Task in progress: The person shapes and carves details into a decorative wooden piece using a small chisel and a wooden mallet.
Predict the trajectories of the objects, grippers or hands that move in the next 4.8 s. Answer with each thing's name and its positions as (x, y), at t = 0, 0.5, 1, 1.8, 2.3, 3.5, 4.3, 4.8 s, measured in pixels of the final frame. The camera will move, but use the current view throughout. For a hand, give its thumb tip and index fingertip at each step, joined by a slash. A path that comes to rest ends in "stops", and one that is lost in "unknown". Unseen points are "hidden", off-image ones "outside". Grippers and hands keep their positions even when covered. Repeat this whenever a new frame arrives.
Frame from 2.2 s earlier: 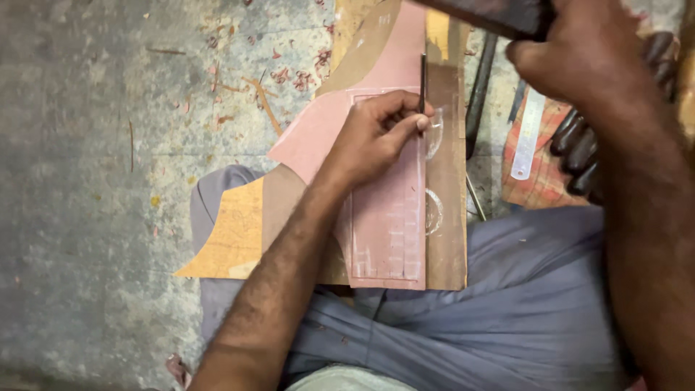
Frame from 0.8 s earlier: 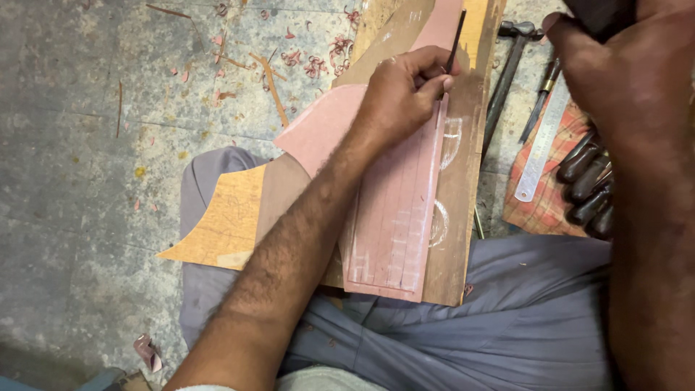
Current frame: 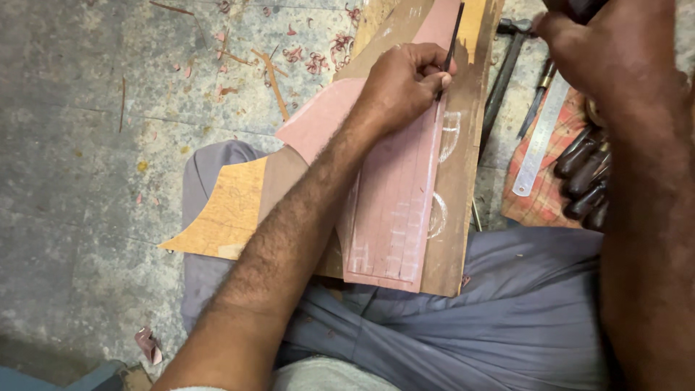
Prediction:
small thin metal chisel: (451, 51) (452, 52) (453, 58) (453, 61) (453, 64) (451, 72) (452, 93) (441, 66)
dark wooden mallet: (581, 7) (571, 5) (564, 11) (566, 13) (561, 16) (561, 19) (547, 56) (575, 47)
left hand: (449, 78)/(450, 76) (448, 80)/(449, 78) (450, 84)/(451, 82) (450, 87)/(450, 87) (449, 91)/(449, 89) (449, 97)/(448, 98) (446, 114)/(447, 110) (441, 90)/(444, 83)
right hand: (541, 34)/(568, 11) (546, 27)/(569, 5) (548, 37)/(566, 12) (545, 38)/(571, 3) (543, 37)/(561, 7) (535, 52)/outside (552, 99)/(558, 35) (557, 84)/(585, 33)

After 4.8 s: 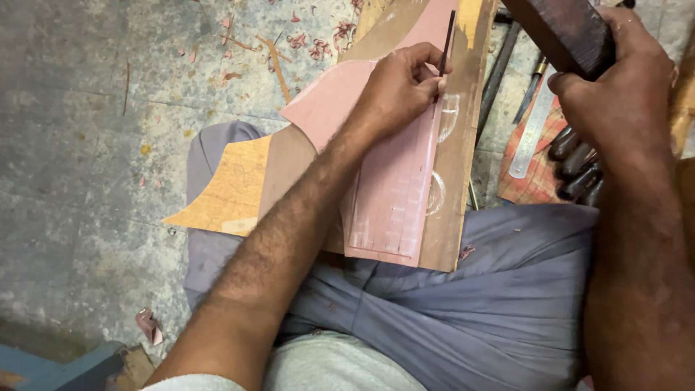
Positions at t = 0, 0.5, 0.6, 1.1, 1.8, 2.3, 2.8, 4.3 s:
small thin metal chisel: (444, 56) (452, 59) (452, 61) (451, 66) (452, 66) (452, 69) (449, 72) (447, 83)
dark wooden mallet: (576, 38) (555, 24) (561, 17) (545, 18) (550, 23) (564, 23) (557, 23) (564, 46)
left hand: (444, 81)/(446, 74) (445, 86)/(446, 78) (446, 85)/(448, 78) (439, 94)/(445, 90) (445, 93)/(444, 88) (445, 97)/(442, 99) (444, 99)/(444, 99) (446, 106)/(445, 107)
right hand: (558, 75)/(586, 23) (567, 48)/(572, 13) (560, 41)/(564, 5) (547, 45)/(551, 7) (537, 43)/(546, 12) (533, 45)/(548, 12) (537, 47)/(548, 12) (547, 72)/(564, 36)

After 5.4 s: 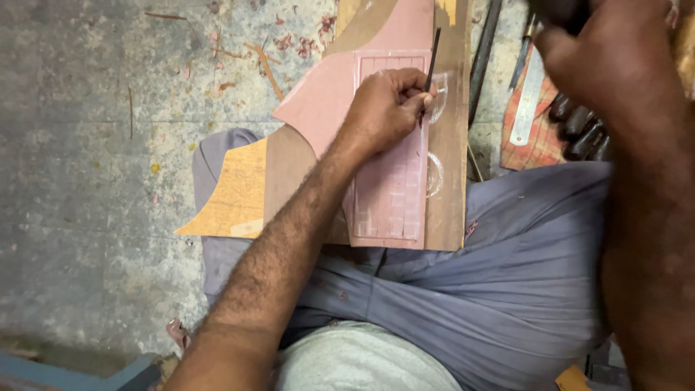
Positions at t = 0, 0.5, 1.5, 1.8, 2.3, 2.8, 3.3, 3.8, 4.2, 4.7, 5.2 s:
small thin metal chisel: (430, 75) (429, 77) (430, 81) (432, 91) (428, 153) (342, 165) (265, 176) hidden hidden hidden (447, 315)
dark wooden mallet: (559, 13) (559, 17) (538, 16) (523, 37) (625, 1) (607, 18) (522, 88) (540, 81) (583, 82) (585, 96) (603, 71)
left hand: (431, 95)/(434, 98) (431, 97)/(432, 97) (430, 100)/(432, 103) (429, 115)/(429, 108) (422, 168)/(421, 155) (402, 252)/(409, 245) (269, 188)/(269, 189) (375, 211)/(369, 201) (415, 258)/(418, 246) (437, 319)/(431, 309) (437, 321)/(434, 307)
right hand: (543, 37)/outside (538, 42)/(552, 10) (553, 43)/outside (545, 66)/(525, 9) (600, 52)/(612, 39) (597, 70)/(588, 92) (494, 121)/(511, 108) (502, 108)/(532, 94) (551, 94)/(539, 93) (542, 103)/(580, 77) (569, 97)/(562, 109)

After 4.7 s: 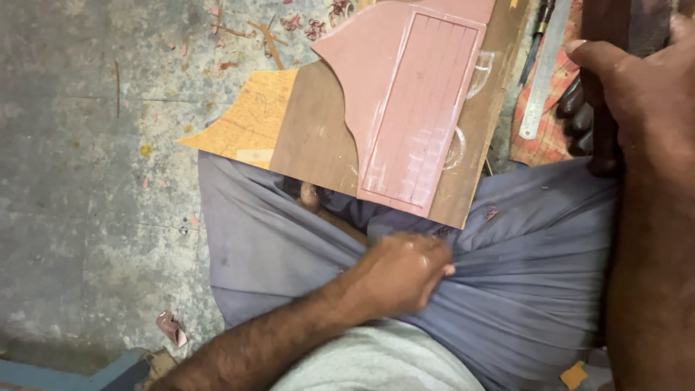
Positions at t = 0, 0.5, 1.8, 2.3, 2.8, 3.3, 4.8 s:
small thin metal chisel: hidden (456, 278) (271, 30) (267, 33) (249, 38) (380, 183) (472, 46)
dark wooden mallet: (621, 43) (627, 42) (570, 58) (621, 12) (601, 16) hidden outside
left hand: (450, 275)/(441, 268) (446, 283)/(442, 270) (269, 44)/(273, 61) (262, 45)/(272, 65) (246, 57)/(256, 63) (365, 196)/(357, 190) (465, 73)/(472, 63)
right hand: (578, 49)/(616, 27) (593, 65)/(581, 83) (537, 81)/(560, 79) (577, 27)/(612, 30) (580, 41)/(605, 13) (552, 53)/(555, 62) (583, 34)/(583, 29)

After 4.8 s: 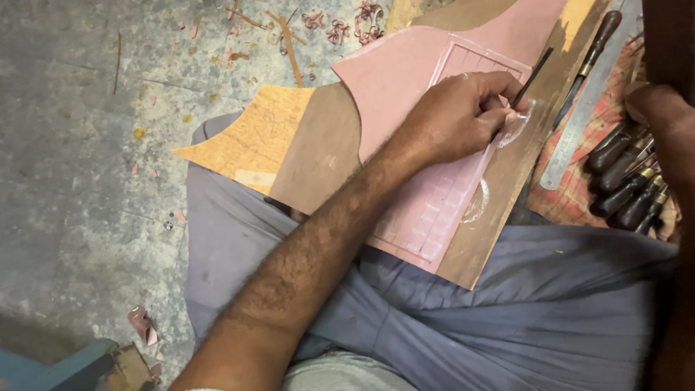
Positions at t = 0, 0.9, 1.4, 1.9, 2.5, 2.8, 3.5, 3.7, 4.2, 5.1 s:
small thin metal chisel: (522, 91) (534, 94) (534, 104) (268, 33) (260, 93) (254, 91) (465, 88) (526, 88) (540, 80) (542, 85)
dark wooden mallet: (671, 49) (655, 63) (609, 72) (584, 76) (571, 37) (569, 38) (681, 45) (662, 48) (682, 60) outside
pink carved panel on plywood backing: (410, 141) (410, 141) (410, 141) (431, 128) (432, 125) (433, 128) (453, 115) stops
left hand: (511, 119)/(520, 109) (514, 122)/(521, 118) (513, 134)/(522, 129) (278, 28)/(284, 48) (266, 88)/(277, 102) (259, 88)/(273, 100) (467, 103)/(466, 108) (525, 107)/(533, 92) (535, 101)/(545, 89) (535, 108)/(541, 105)
right hand: (631, 91)/(629, 85) (610, 91)/(604, 103) (590, 115)/(612, 55) (553, 110)/(595, 79) (544, 77)/(578, 40) (540, 80)/(570, 46) (635, 75)/(689, 33) (623, 83)/(666, 38) (640, 61)/(650, 81) (641, 47)/(665, 22)

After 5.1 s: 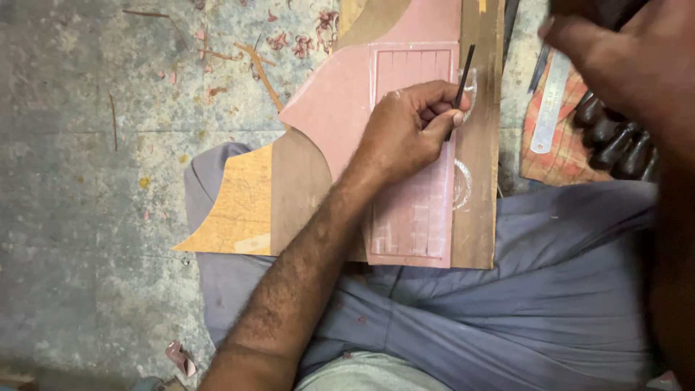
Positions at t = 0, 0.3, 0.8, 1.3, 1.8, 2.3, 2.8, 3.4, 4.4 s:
small thin metal chisel: (460, 92) (460, 98) (462, 108) (227, 38) (274, 91) (308, 65) (334, 95) (381, 150) (462, 95)
dark wooden mallet: (592, 11) (599, 10) (515, 50) (501, 52) (508, 71) (515, 87) (459, 52) (569, 55) (656, 19)
left hand: (459, 118)/(465, 112) (459, 120)/(464, 117) (460, 129)/(466, 122) (245, 50)/(253, 44) (281, 89)/(289, 102) (299, 48)/(308, 57) (254, 58)/(271, 60) (382, 154)/(380, 151) (464, 121)/(465, 111)
right hand: (540, 40)/(559, 8) (546, 43)/(573, 12) (506, 94)/(515, 35) (491, 96)/(500, 55) (365, 118)/(366, 84) (475, 123)/(492, 92) (446, 98)/(477, 49) (528, 76)/(568, 61) (607, 60)/(610, 47)

